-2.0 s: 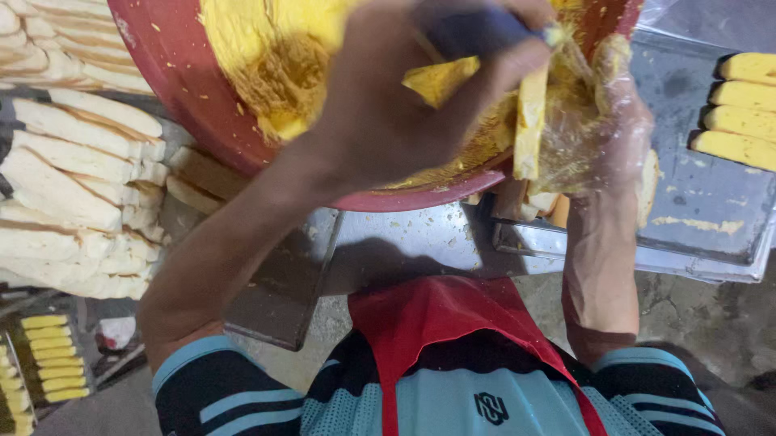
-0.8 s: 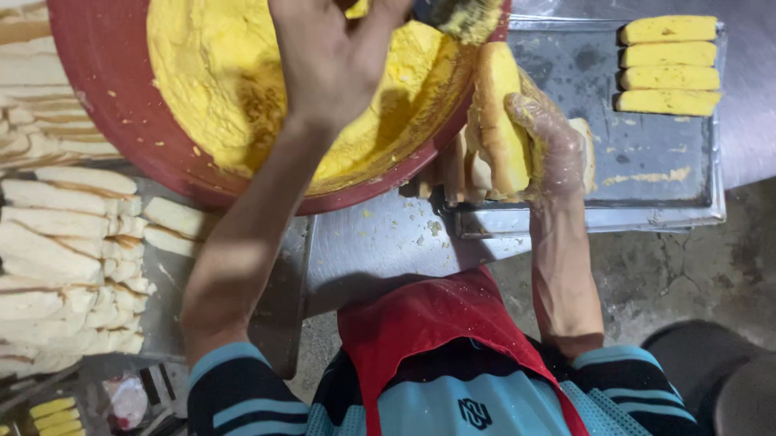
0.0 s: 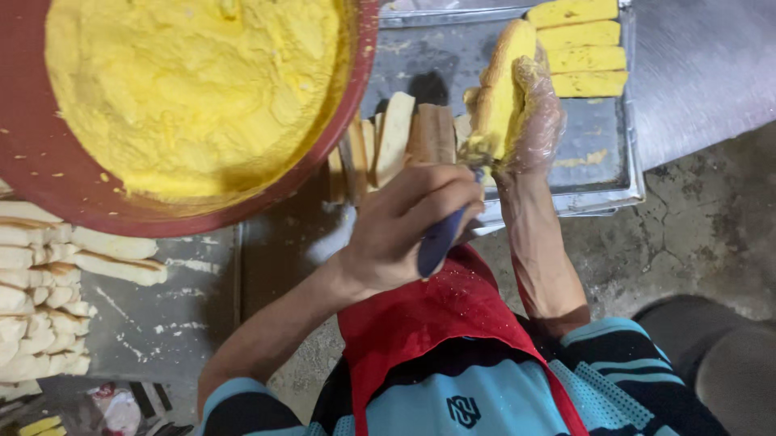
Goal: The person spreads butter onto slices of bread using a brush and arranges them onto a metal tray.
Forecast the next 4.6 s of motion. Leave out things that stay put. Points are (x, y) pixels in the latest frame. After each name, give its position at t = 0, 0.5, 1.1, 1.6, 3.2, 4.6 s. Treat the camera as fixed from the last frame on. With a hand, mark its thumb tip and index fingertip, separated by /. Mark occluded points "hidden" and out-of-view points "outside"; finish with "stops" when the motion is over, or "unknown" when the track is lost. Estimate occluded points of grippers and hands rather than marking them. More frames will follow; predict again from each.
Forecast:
blue-handled brush: (453, 216) (438, 58) (361, 134) (280, 172) hidden (348, 241)
bread slice: (502, 91) (516, 96) (557, 126) (578, 137) stops
bread slice: (501, 155) (501, 155) (501, 155) (501, 155) (496, 139) (205, 144)
left hand: (480, 209)/(477, 189) (470, 80)/(461, 74) (379, 135)/(377, 126) (303, 162)/(299, 150) unknown
right hand: (527, 67)/(510, 44) (550, 62)/(517, 41) (528, 143)/(561, 83) (484, 168)/(513, 128) (568, 115)/(568, 109) (385, 49)/(356, 35)

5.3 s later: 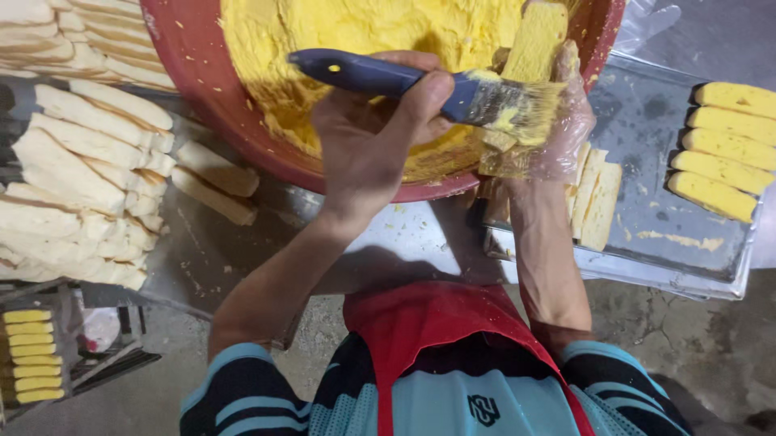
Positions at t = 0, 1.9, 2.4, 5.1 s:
blue-handled brush: (427, 88) (256, 28) (325, 60) (424, 33)
bread slice: (531, 61) (537, 105) (560, 117) (512, 101)
left hand: (434, 102)/(432, 84) (230, 21)/(230, 8) (331, 51)/(337, 35) (443, 56)/(447, 45)
right hand: (573, 53)/(524, 33) (605, 75)/(542, 61) (583, 100)/(550, 80) (582, 73)/(520, 52)

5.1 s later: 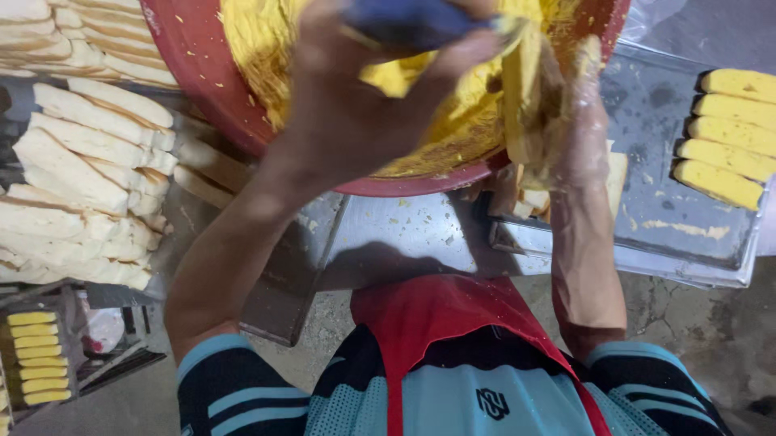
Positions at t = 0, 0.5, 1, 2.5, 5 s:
blue-handled brush: (443, 24) (480, 6) outside (561, 155) hidden
bread slice: (523, 94) (516, 81) (526, 92) (622, 96) hidden
bread slice: (616, 184) (616, 184) (616, 184) hidden (646, 126)
right hand: (597, 65)/(530, 44) (554, 48)/(510, 45) (554, 98)/(542, 70) (651, 91)/(614, 65) (701, 122)/(661, 100)

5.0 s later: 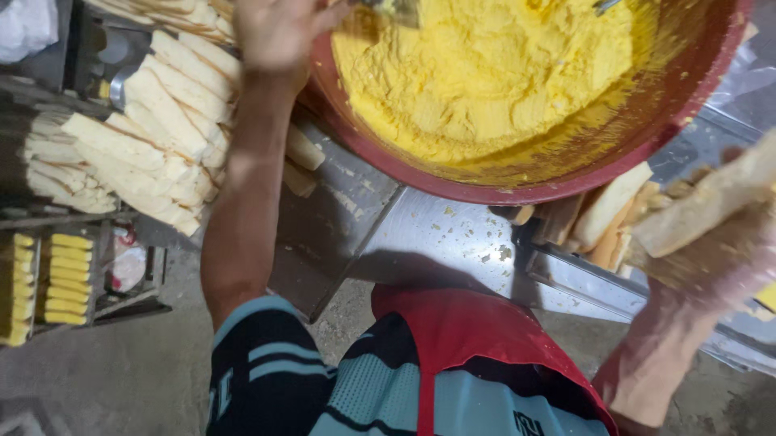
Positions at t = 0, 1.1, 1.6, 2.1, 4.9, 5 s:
blue-handled brush: hidden (565, 70) hidden hidden hidden (413, 11)
bread slice: (709, 200) (573, 140) (656, 175) (636, 130) (656, 136) (640, 132)
right hand: (761, 208)/(722, 179) (614, 122)/(593, 95) (709, 173)/(660, 138) (693, 126)/(646, 115) (749, 152)/(694, 116) (736, 141)/(666, 108)

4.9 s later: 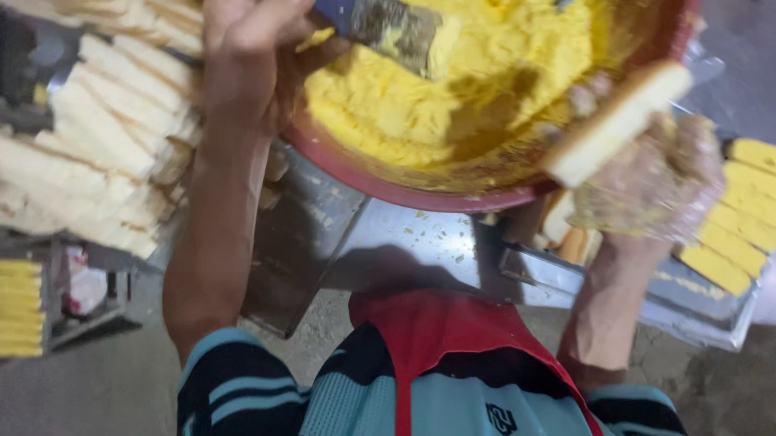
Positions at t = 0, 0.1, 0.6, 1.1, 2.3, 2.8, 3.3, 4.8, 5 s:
blue-handled brush: hidden (360, 8) (579, 195) (552, 216) hidden hidden (449, 21) (550, 201) (536, 210)
bread slice: (618, 124) (602, 120) (601, 110) (594, 119) (570, 151) (626, 170) (588, 148) (670, 251) (635, 265)
right hand: (707, 135)/(655, 100) (694, 125)/(628, 93) (642, 99)/(616, 63) (645, 91)/(603, 78) (612, 129)/(568, 116) (652, 159)/(622, 127) (626, 145)/(607, 97) (637, 262)/(669, 224) (601, 268)/(613, 234)

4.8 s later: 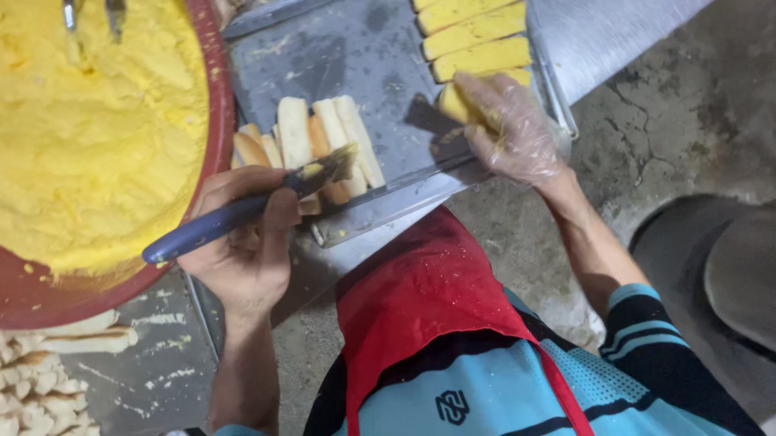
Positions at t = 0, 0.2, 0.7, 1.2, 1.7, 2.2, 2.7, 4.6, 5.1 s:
blue-handled brush: (255, 206) (285, 203) (269, 216) (184, 269) (487, 125) (521, 102) (516, 97) outside hidden
bread slice: (483, 94) (487, 120) (518, 108) (518, 108) (518, 108) (518, 108) (518, 108) (518, 108) hidden
bread slice: (360, 142) (360, 142) (360, 142) (360, 142) (360, 142) (360, 142) (360, 142) (460, 71) (486, 90)
metal baking tray: (376, 79) (376, 79) (370, 93) (404, 92) (390, 89) (419, 98) stops
left hand: (290, 191)/(278, 176) (312, 195)/(301, 180) (295, 208)/(283, 195) (217, 247)/(198, 239) (488, 139)/(514, 115) (511, 119)/(513, 115) (516, 108)/(519, 110) outside unknown
right hand: (478, 121)/(467, 68) (476, 140)/(449, 109) (513, 140)/(563, 67) (571, 116)/(616, 51) (440, 168)/(457, 132) (427, 188)/(451, 142) (427, 183)/(446, 151) (467, 76)/(462, 73) (522, 54)/(503, 50)

